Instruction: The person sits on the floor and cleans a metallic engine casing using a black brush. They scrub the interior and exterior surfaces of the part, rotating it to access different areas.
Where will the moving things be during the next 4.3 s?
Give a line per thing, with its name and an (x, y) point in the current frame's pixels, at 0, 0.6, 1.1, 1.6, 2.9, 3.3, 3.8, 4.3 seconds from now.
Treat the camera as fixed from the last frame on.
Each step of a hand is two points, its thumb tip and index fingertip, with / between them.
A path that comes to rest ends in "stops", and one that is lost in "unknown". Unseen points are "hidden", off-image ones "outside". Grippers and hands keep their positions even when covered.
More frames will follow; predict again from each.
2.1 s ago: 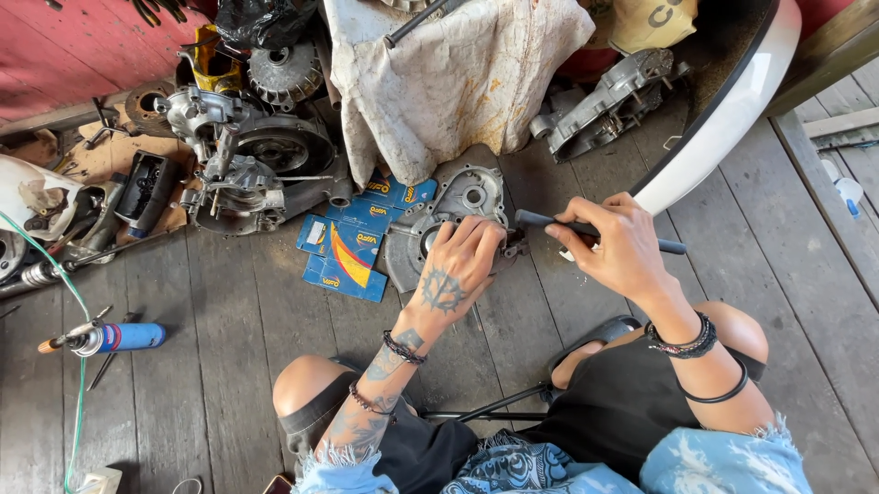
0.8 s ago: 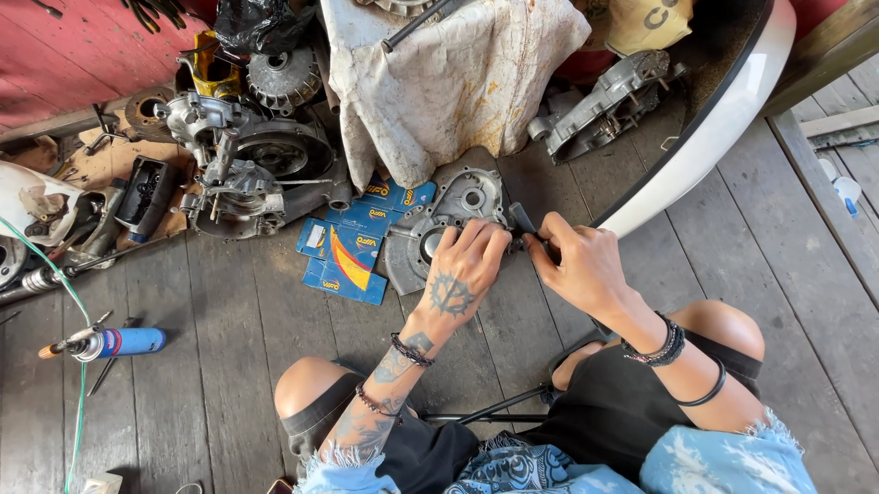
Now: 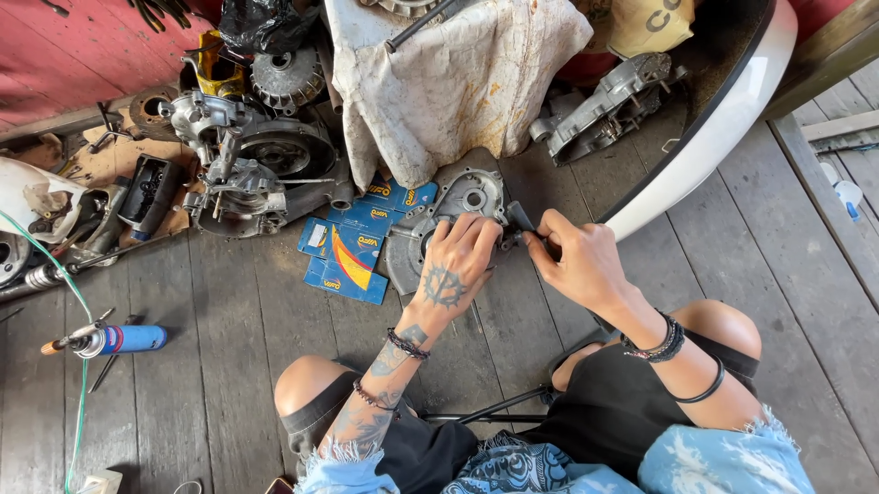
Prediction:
black brush: (552, 251) (547, 257) (547, 255) (546, 264) (568, 242) (577, 246) (575, 248) (568, 231)
left hand: (484, 270)/(495, 237) (475, 259)/(477, 229) (477, 260)/(479, 231) (480, 245)/(468, 231) (490, 252)/(481, 232) (491, 252)/(489, 206) (487, 257)/(496, 197) (500, 274)/(543, 258)
right hand: (533, 239)/(544, 244) (526, 247)/(534, 249) (526, 248)/(536, 249) (524, 252)/(534, 255) (520, 256)/(529, 250) (539, 243)/(545, 236) (536, 245)/(544, 240) (534, 256)/(545, 248)

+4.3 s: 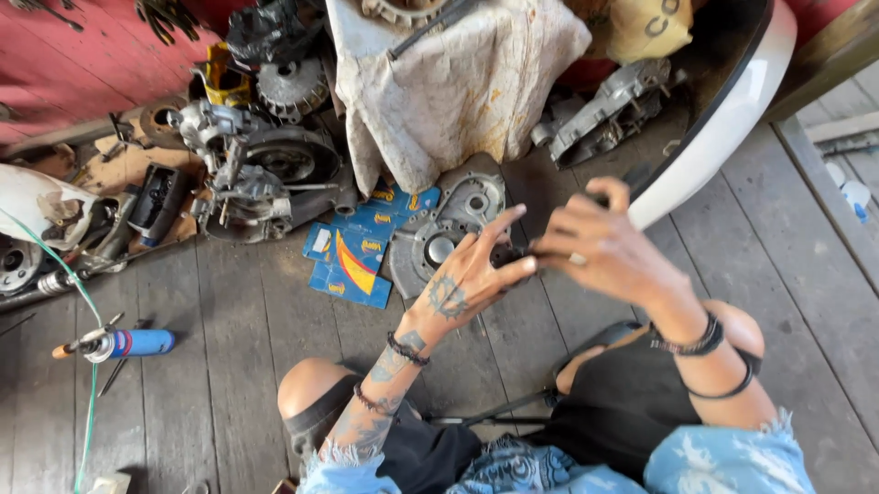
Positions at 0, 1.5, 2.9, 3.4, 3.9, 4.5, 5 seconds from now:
black brush: (566, 233) (584, 221) (580, 251) (525, 287) (522, 289) (529, 284) (517, 295)
small metal casing with toothed wheel: (497, 257) (469, 232) (491, 256) (467, 228) (471, 233) (467, 231) (451, 231)
left hand: (500, 276)/(542, 260) (432, 202)/(470, 203) (476, 232)/(489, 240) (476, 220)/(442, 204) (491, 240)/(460, 209) (495, 247)/(456, 205) (464, 246)/(434, 199)
right hand: (533, 258)/(544, 250) (550, 222)/(552, 215) (546, 254)/(550, 256) (512, 262)/(519, 262) (501, 268)/(505, 270) (507, 264)/(515, 268) (491, 281)/(497, 285)

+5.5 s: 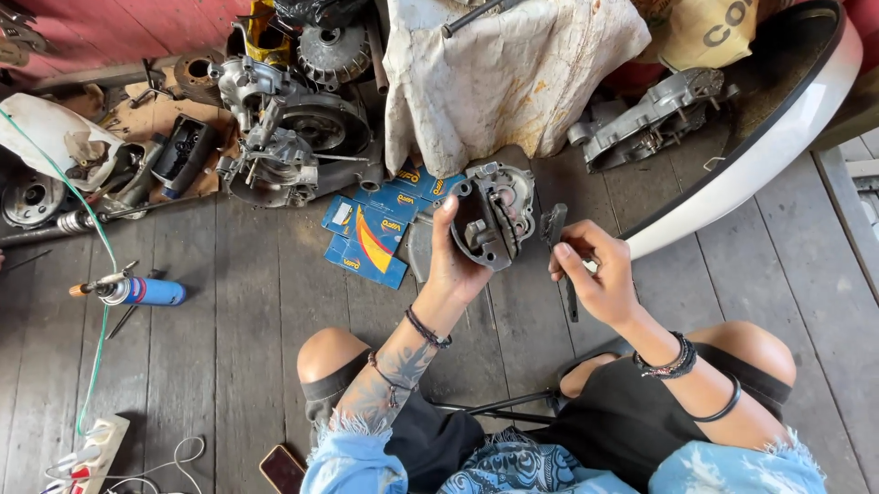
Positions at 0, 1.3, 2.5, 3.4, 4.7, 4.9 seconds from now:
black brush: (563, 262) (577, 301) (577, 293) (571, 299) (574, 270) (579, 272)
small metal casing with toothed wheel: (488, 217) (491, 248) (496, 254) (480, 243) (490, 242) (494, 237)
left hand: (447, 193)/(498, 185) (463, 230)/(528, 217) (470, 240)/(530, 237) (449, 219)/(507, 213) (461, 206)/(520, 212) (458, 204)/(514, 200)
right hand: (558, 244)/(550, 250) (530, 292)/(536, 300) (539, 281)/(540, 290) (529, 292)/(534, 296) (541, 267)/(543, 270) (545, 264)/(546, 267)

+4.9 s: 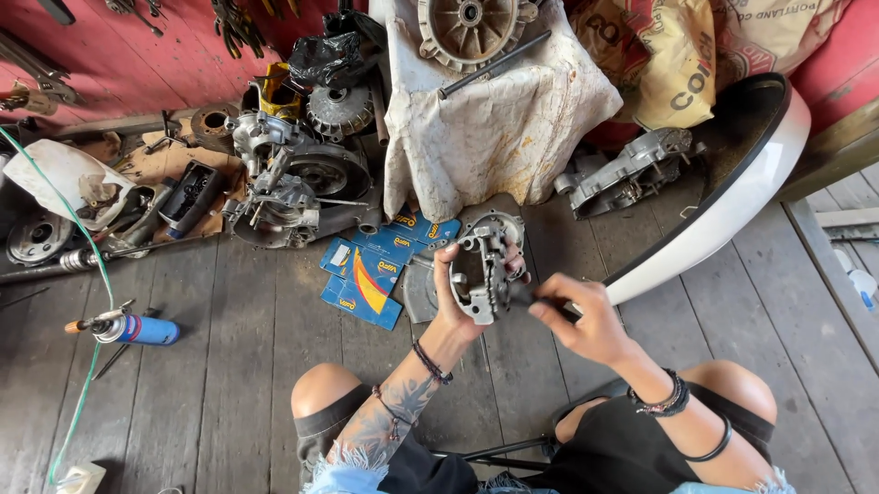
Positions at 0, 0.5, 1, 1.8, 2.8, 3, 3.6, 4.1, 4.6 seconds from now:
black brush: (563, 309) (583, 283) (567, 309) (565, 304) (570, 289) (554, 300) (546, 295) (543, 303) (546, 296)
small metal casing with toothed wheel: (483, 276) (503, 274) (484, 271) (492, 277) (482, 266) (480, 263) (466, 255) stops
left hand: (450, 245)/(501, 242) (492, 236)/(512, 231) (462, 232)/(488, 223) (471, 236)/(505, 234) (454, 230)/(472, 225) (449, 232)/(469, 223) (431, 231)/(443, 236) (423, 230)/(447, 227) (439, 237)/(461, 233)
right hand: (531, 301)/(533, 305) (559, 277)/(558, 280) (544, 307)/(547, 306) (528, 303)/(535, 302) (537, 291)/(540, 288) (522, 302)/(526, 298) (519, 292)/(522, 290) stops

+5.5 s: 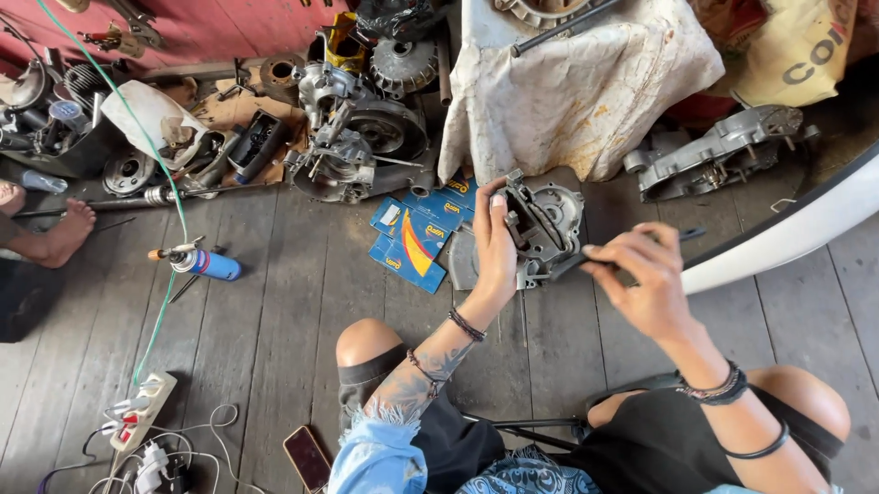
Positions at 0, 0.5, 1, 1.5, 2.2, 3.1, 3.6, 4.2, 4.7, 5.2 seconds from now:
black brush: (621, 251) (636, 241) (645, 244) (633, 270) (627, 274) (609, 279) (623, 266) (622, 289) (683, 230) (670, 227)
small metal casing with toothed wheel: (529, 228) (525, 230) (527, 228) (523, 224) (531, 219) (549, 224) (552, 218) (559, 224) (562, 240) (570, 247)
left hand: (493, 199)/(504, 182) (489, 197)/(501, 177) (488, 196)/(497, 179) (486, 204)/(501, 193) (499, 200)/(516, 193) (522, 205)/(518, 191) (557, 232)/(519, 187) (565, 246)/(551, 172) (585, 289)/(582, 202) (596, 295)/(596, 215)
right hand: (587, 261)/(588, 255) (597, 248)/(599, 248) (595, 251)/(601, 254) (597, 256)/(603, 256) (601, 257)/(607, 259) (588, 261)/(593, 267) (600, 250)/(607, 253) (587, 271)/(594, 276) (647, 232)/(655, 220) (624, 232)/(636, 227)

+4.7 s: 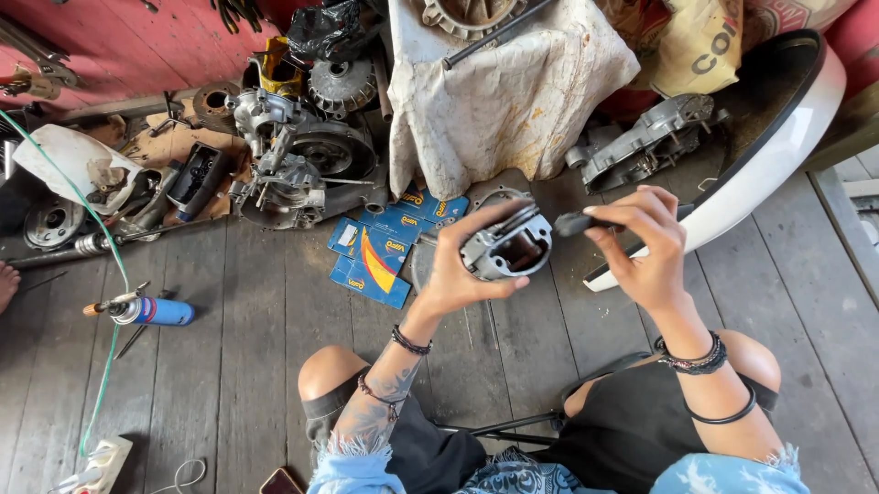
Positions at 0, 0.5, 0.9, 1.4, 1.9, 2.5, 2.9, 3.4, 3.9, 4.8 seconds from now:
black brush: (618, 220) (607, 217) (591, 234) (593, 233) (595, 233) (605, 220) (607, 223) (602, 222) (609, 219) (613, 227)
small metal casing with toothed wheel: (507, 243) (516, 249) (518, 255) (520, 255) (519, 256) (516, 251) (519, 257) (518, 254) (520, 253) (527, 260)
left hand: (534, 288)/(520, 204) (546, 291)/(535, 215) (548, 294)/(538, 219) (551, 293)/(540, 217) (549, 294)/(538, 218) (543, 290)/(532, 217) (551, 294)/(541, 217) (547, 292)/(537, 215) (547, 293)/(536, 220) (553, 294)/(543, 214)
right hand: (586, 225)/(592, 213) (567, 227)/(577, 222) (554, 244)/(560, 237) (555, 244)/(562, 236) (557, 243)/(565, 234) (566, 233)/(574, 226) (568, 236)/(576, 228) (560, 236)/(570, 227) (567, 231)/(577, 223) (572, 236)/(577, 224)

